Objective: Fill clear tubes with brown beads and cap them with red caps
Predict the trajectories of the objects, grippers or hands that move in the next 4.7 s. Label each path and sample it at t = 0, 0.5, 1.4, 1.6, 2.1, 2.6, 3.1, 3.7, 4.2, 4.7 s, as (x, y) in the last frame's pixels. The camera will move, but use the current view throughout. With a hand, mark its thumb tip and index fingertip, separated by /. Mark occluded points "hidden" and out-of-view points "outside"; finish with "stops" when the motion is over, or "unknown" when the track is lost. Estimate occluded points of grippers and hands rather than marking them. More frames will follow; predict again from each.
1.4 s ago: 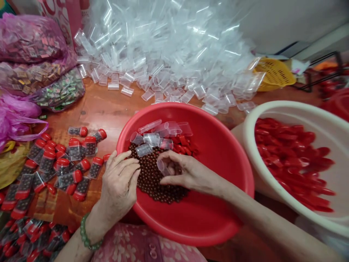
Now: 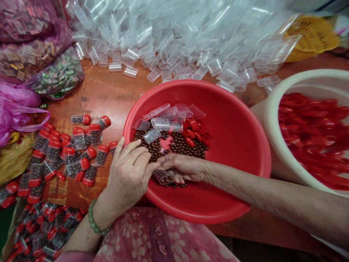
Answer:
clear plastic tube: (164, 176) (171, 165) (167, 157) (167, 157) (162, 154) (157, 151) (163, 153) (165, 154) (165, 152) (160, 156)
red cap: hidden hidden (187, 134) (207, 140) (186, 149) (184, 150) (181, 146) (187, 143) (198, 133) (165, 143)
left hand: (157, 165)/(154, 158) (180, 171)/(190, 163) (174, 162)/(179, 154) (176, 161)/(180, 158) (173, 158)/(176, 152) (173, 156)/(170, 150) (175, 159)/(177, 155) (175, 158)/(177, 156) (180, 158)/(179, 152) (194, 164)/(192, 150)
right hand: (156, 170)/(161, 170) (169, 149)/(173, 159) (190, 140)/(185, 138) (202, 143)/(195, 145) (192, 154)/(184, 148) (188, 155)/(183, 143) (190, 150)/(174, 146) (191, 147)/(179, 139) (201, 139)/(194, 126) (173, 146)/(170, 140)

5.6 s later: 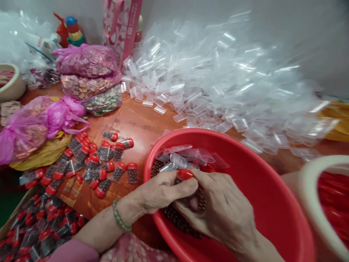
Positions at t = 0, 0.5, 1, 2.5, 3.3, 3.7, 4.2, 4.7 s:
clear plastic tube: hidden hidden (192, 165) (179, 213) (205, 205) (191, 189) (186, 185) (197, 198)
left hand: (207, 181)/(199, 199) (180, 178)/(172, 203) (102, 158)/(99, 157) (179, 190)/(175, 193) (207, 212)/(222, 208) (199, 196)/(202, 192) (208, 198)/(198, 189) (222, 216)/(212, 203)
right hand: (177, 190)/(187, 167) (178, 212)/(179, 196) (198, 171)/(193, 164) (173, 207)/(178, 209) (225, 182)/(222, 184) (200, 176)/(192, 175) (197, 175)/(187, 176) (230, 176)/(218, 168)

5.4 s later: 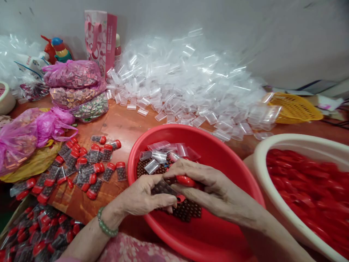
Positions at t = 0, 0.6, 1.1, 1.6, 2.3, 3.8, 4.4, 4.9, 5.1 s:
clear plastic tube: (163, 189) (151, 177) (150, 174) (148, 166) (125, 158) (140, 169) (138, 174) (155, 187) (157, 186)
red cap: (185, 180) (175, 161) (165, 168) (166, 160) (146, 156) (142, 163) (143, 168) (157, 174) (158, 175)
left hand: (186, 203)/(180, 199) (177, 189)/(175, 185) (171, 172)/(169, 172) (177, 172)/(171, 170) (171, 172)/(170, 172) (191, 190)/(179, 195) (180, 186)/(178, 193) (160, 161)/(174, 180) (161, 163)/(170, 182)
right hand: (177, 185)/(170, 189) (174, 168)/(172, 171) (176, 174)/(177, 165) (183, 168)/(180, 161) (179, 171)/(178, 159) (176, 179)/(163, 175) (163, 187)/(159, 164) (167, 191)/(159, 163) (167, 192)/(161, 166)

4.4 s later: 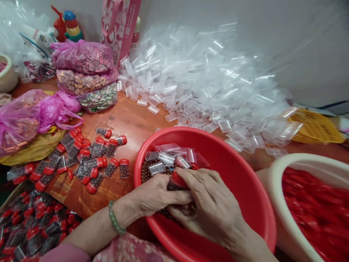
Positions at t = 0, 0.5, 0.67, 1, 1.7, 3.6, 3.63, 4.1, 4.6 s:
clear plastic tube: (174, 187) (172, 192) (174, 193) (174, 190) (181, 190) hidden hidden hidden (71, 168)
red cap: (179, 179) (173, 177) (175, 180) (174, 178) (187, 180) hidden hidden hidden (77, 162)
left hand: (203, 199)/(191, 202) (172, 164)/(186, 187) (174, 167)/(181, 188) (171, 162)/(183, 184) (194, 197)/(192, 201) (173, 182)/(170, 190) (172, 180)/(170, 189) (81, 157)/(82, 154) (150, 169)/(158, 166)
right hand: (173, 192)/(175, 168) (176, 197)/(174, 167) (176, 197)/(177, 171) (175, 194)/(175, 168) (191, 183)/(191, 180) (165, 198)/(172, 177) (166, 197)/(172, 177) (200, 198)/(191, 191) (192, 187)/(182, 189)

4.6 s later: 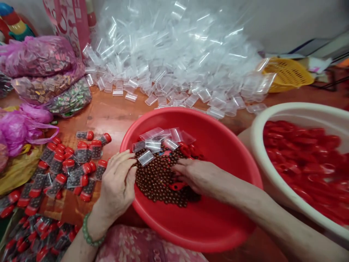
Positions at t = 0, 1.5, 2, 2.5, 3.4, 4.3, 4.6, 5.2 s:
clear plastic tube: (146, 158) (160, 166) hidden hidden (154, 177) (162, 195) (161, 190) (160, 183)
left hand: (132, 167)/(138, 162) (140, 162)/(141, 149) (138, 162)/(142, 155) (138, 161)/(144, 156) (137, 169)/(145, 158) (179, 204)/(179, 177) (173, 196)/(174, 167) (169, 188)/(168, 167)
right hand: (181, 169)/(172, 173) (154, 177)/(148, 164) (176, 157)/(169, 158) (160, 160)/(159, 164) (153, 192)/(143, 176) (171, 206)/(157, 187) (166, 201)/(160, 184) (171, 191)/(176, 183)

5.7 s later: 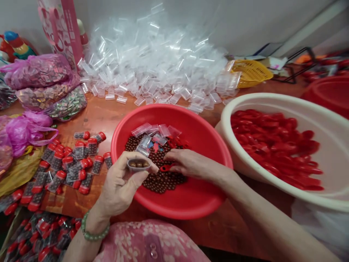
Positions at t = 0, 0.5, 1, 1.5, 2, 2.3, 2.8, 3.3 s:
red cap: (166, 168) (162, 157) (144, 158) (142, 158) (146, 160) (145, 161) (143, 161) (139, 159)
clear plastic tube: (139, 165) (142, 166) (143, 168) (146, 166) (147, 167) (146, 167) (146, 167) (142, 166)
left hand: (147, 168)/(150, 161) (155, 170)/(153, 160) (160, 171)/(162, 158) (158, 169)/(163, 163) (159, 170)/(162, 166) (163, 171)/(161, 165) (159, 172)/(164, 162) (157, 171)/(163, 164)
right hand: (173, 167)/(167, 165) (160, 160)/(157, 160) (152, 162)/(147, 156) (152, 161)/(145, 161) (154, 162)/(147, 162) (152, 164)/(144, 164) (150, 164)/(143, 164) (142, 178)/(139, 160)

